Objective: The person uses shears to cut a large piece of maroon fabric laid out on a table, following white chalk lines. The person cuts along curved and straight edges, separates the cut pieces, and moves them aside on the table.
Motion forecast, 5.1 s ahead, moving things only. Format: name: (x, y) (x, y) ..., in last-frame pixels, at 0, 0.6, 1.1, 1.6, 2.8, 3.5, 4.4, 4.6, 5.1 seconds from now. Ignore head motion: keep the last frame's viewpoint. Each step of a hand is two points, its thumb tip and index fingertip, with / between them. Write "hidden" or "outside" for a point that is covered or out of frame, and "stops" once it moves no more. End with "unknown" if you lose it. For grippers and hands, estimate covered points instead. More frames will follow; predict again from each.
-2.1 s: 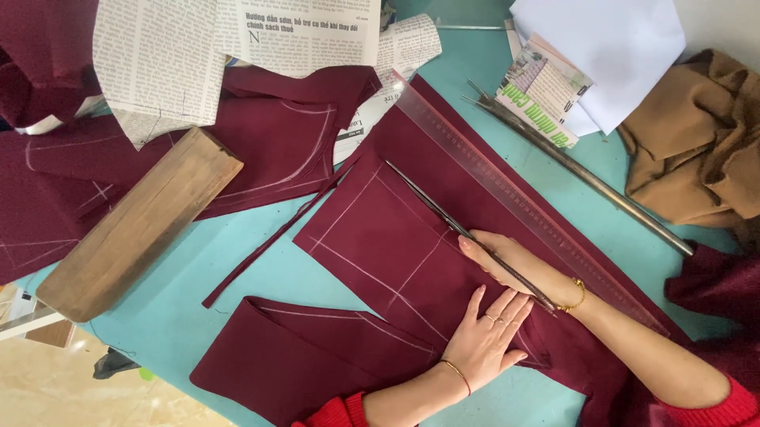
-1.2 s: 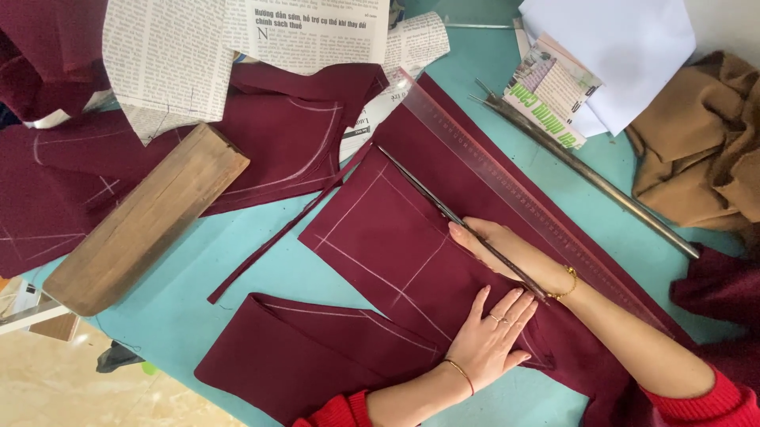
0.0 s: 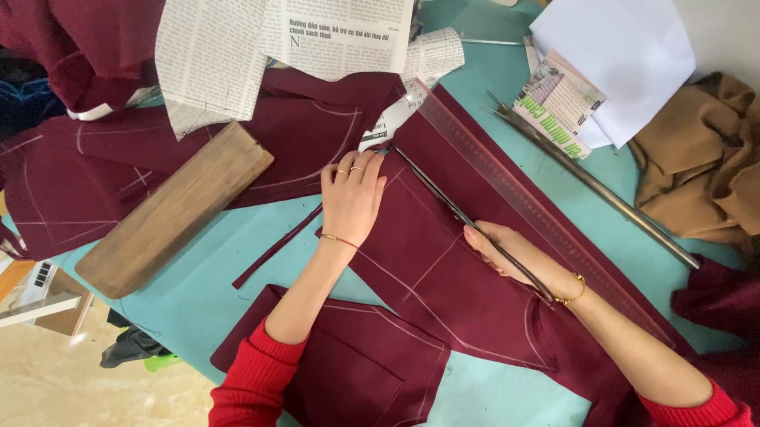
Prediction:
large metal tailor's shears: (474, 227) (471, 228) (532, 386) outside outside outside outside (542, 414) (440, 258)
large chalk-marked maroon fabric: (469, 228) (468, 229) (508, 253) (508, 253) (508, 253) (508, 253) (503, 257) (504, 263) (516, 260)
small folded maroon fabric piece: (342, 358) (342, 358) (336, 377) (345, 389) (342, 390) (340, 376) stops
thin maroon fabric strip: (299, 227) (299, 227) (299, 227) (299, 227) (299, 227) (299, 227) (393, 163) (416, 147) (372, 150)
left hand: (383, 177)/(380, 156) (387, 179)/(380, 159) (411, 331)/(409, 286) (427, 352)/(417, 327) (338, 307)/(330, 282) (416, 224)/(418, 211) (487, 136)/(485, 159) (411, 144)/(409, 171) (365, 159)/(364, 175)
right hand: (464, 227)/(474, 252) (458, 229)/(474, 254) (539, 412)/(523, 413) outside outside outside outside outside/(505, 401) (464, 254)/(420, 261)

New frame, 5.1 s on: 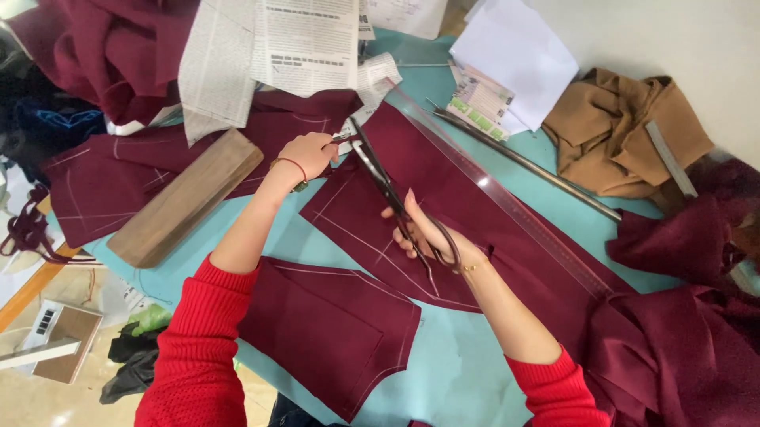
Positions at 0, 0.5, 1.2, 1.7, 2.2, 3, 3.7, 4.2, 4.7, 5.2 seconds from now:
large metal tailor's shears: (397, 205) (400, 198) (430, 293) (473, 354) (581, 419) (641, 363) (626, 323) (610, 315) stops
thin maroon fabric strip: (341, 140) (335, 142) (65, 334) hidden hidden hidden hidden hidden hidden hidden
left hand: (336, 147)/(337, 162) (328, 151)/(332, 167) (28, 309)/(56, 315) (188, 317)/(172, 313) (450, 337)/(450, 294) (487, 336)/(483, 307) (492, 330)/(497, 312) stops
right hand: (410, 191)/(384, 217) (405, 179)/(388, 210) (443, 293)/(420, 306) (486, 362)/(454, 354) outside/(563, 405) (647, 385)/(610, 351) (648, 344)/(610, 320) (630, 334)/(591, 316) (625, 333)/(587, 317) (623, 335)/(586, 317)

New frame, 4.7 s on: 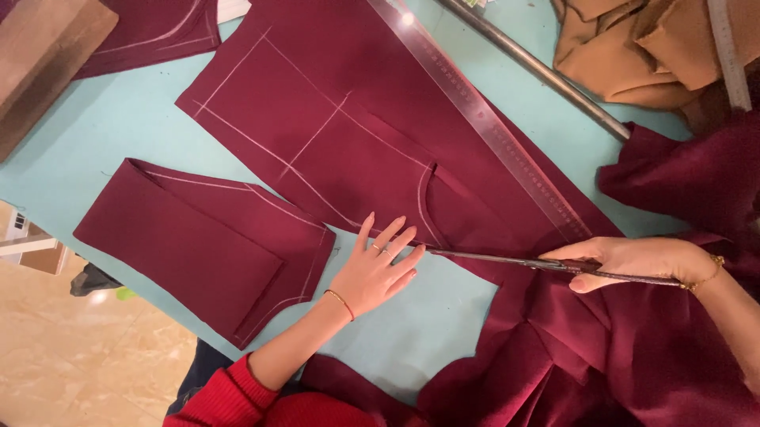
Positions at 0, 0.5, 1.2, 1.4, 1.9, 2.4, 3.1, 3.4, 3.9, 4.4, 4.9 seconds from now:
large metal tailor's shears: (556, 266) (556, 267) (556, 269) (554, 270) (571, 287) (558, 336) (447, 329) (354, 345) (333, 310) (356, 328) (297, 303)
large chalk-marked maroon fabric: (404, 134) (404, 134) (404, 134) (404, 134) (404, 134) (404, 134) (406, 153) (397, 157) (392, 155) (390, 147) (390, 144)
left hand: (414, 268)/(422, 250) (414, 268)/(421, 250) (413, 268)/(421, 249) (412, 268)/(421, 249) (413, 267)/(420, 250) (411, 268)/(417, 247) (407, 257)/(422, 247) (406, 253)/(429, 245) (421, 241)/(436, 251) (420, 242)/(441, 243) (356, 262)/(387, 247)
right hand: (569, 289)/(535, 263) (566, 292)/(535, 263) (556, 293)/(526, 275) (554, 293)/(533, 284) (570, 319)/(540, 279) (581, 372)/(544, 323) (468, 348)/(429, 330) (368, 374)/(341, 322) (344, 331)/(343, 285) (366, 353)/(366, 305) (295, 322)/(314, 279)

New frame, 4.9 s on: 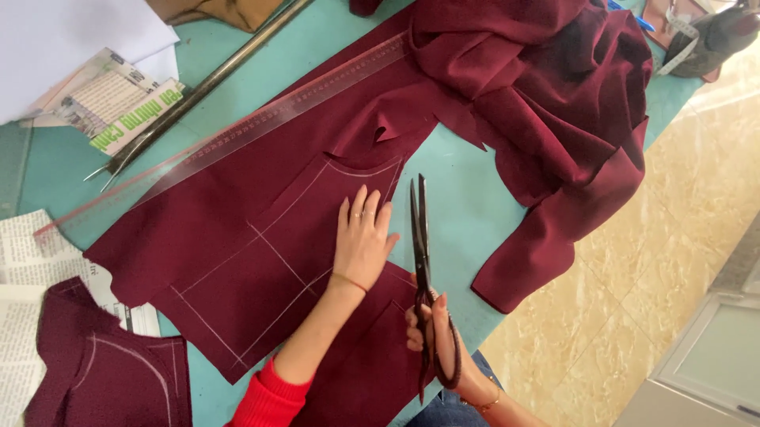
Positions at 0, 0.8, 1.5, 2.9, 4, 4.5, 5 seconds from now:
large metal tailor's shears: (425, 288) (515, 238) (450, 133) (425, 125) (421, 137) (420, 148) (425, 162)
small folded maroon fabric piece: (366, 356) (361, 411) (364, 413) (361, 398) (359, 417) (358, 421) outside
left hand: (397, 235)/(388, 205) (394, 274)/(364, 265) (398, 245)/(364, 244) (395, 242)/(362, 241) (395, 242)/(360, 246) (396, 242)/(359, 249) (396, 243)/(359, 255)
right hand: (441, 290)/(407, 272) (536, 238)/(501, 233) (472, 128)/(440, 150) (440, 129)/(444, 110) (434, 144)/(438, 111) (431, 158)/(439, 122) (434, 170)/(448, 145)

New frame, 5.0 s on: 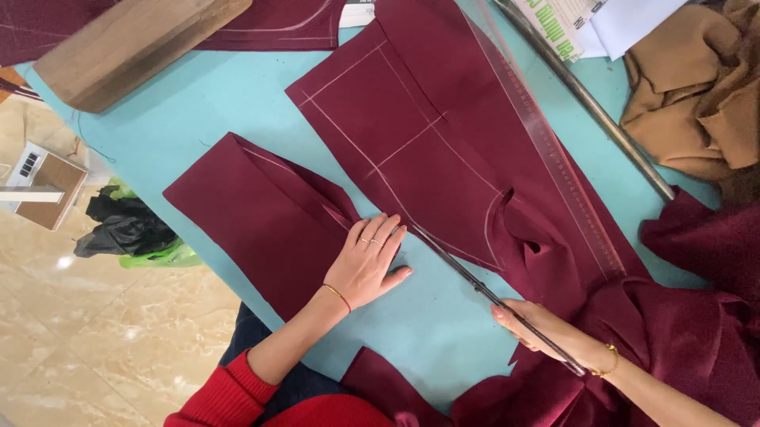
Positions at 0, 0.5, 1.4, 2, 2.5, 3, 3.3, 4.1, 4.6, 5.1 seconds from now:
large metal tailor's shears: (496, 300) (477, 299) (454, 289) (436, 266) (437, 271) (426, 233) (426, 228) (414, 211) (409, 207) (389, 188)
small folded maroon fabric piece: (268, 219) (267, 220) (270, 222) (270, 224) (270, 221) (280, 230) stops
left hand: (412, 268)/(402, 229) (412, 269)/(403, 230) (408, 267)/(399, 237) (404, 268)/(399, 243) (391, 247)/(383, 217) (361, 202)/(343, 168) (360, 200)/(341, 166) (358, 198)/(338, 161) stops
right hand: (489, 310)/(516, 326) (472, 309)/(499, 327) (447, 291)/(470, 315) (429, 270)/(450, 297) (429, 273)/(451, 301) (422, 238)/(442, 265) (420, 232)/(443, 254) (406, 214)/(422, 239) (397, 208)/(421, 234) (375, 186)/(400, 212)

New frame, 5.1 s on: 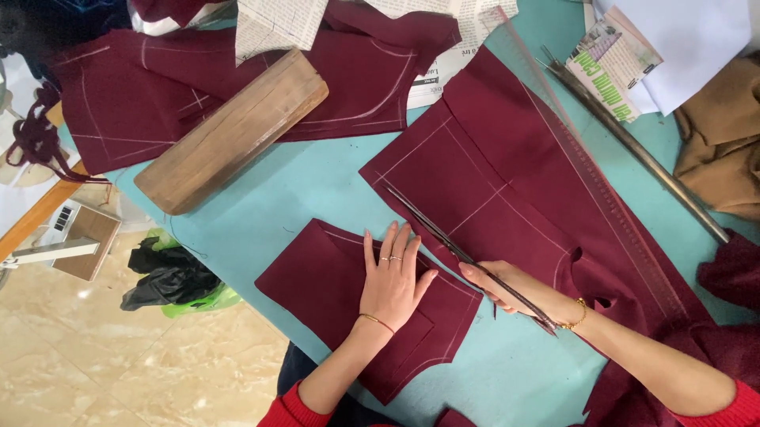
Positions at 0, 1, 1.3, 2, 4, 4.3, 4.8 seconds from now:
large metal tailor's shears: (470, 262) (446, 245) (443, 243) (433, 276) (543, 379) (532, 391) (530, 412)
narrow maroon fabric trimming: (451, 261) (451, 261) (451, 261) (412, 252) (222, 258) (188, 254) hidden
left hand: (438, 268)/(419, 236) (364, 185)/(359, 172) (365, 185)/(359, 173) (348, 181)/(349, 172) (186, 246)/(189, 258) (210, 245)/(205, 243) (251, 288)/(265, 273)
right hand: (457, 262)/(483, 284) (441, 251)/(464, 278) (436, 248)/(455, 275) (430, 288)/(452, 310) (522, 404)/(562, 396) (516, 426)/(551, 409) (463, 365)/(485, 352)

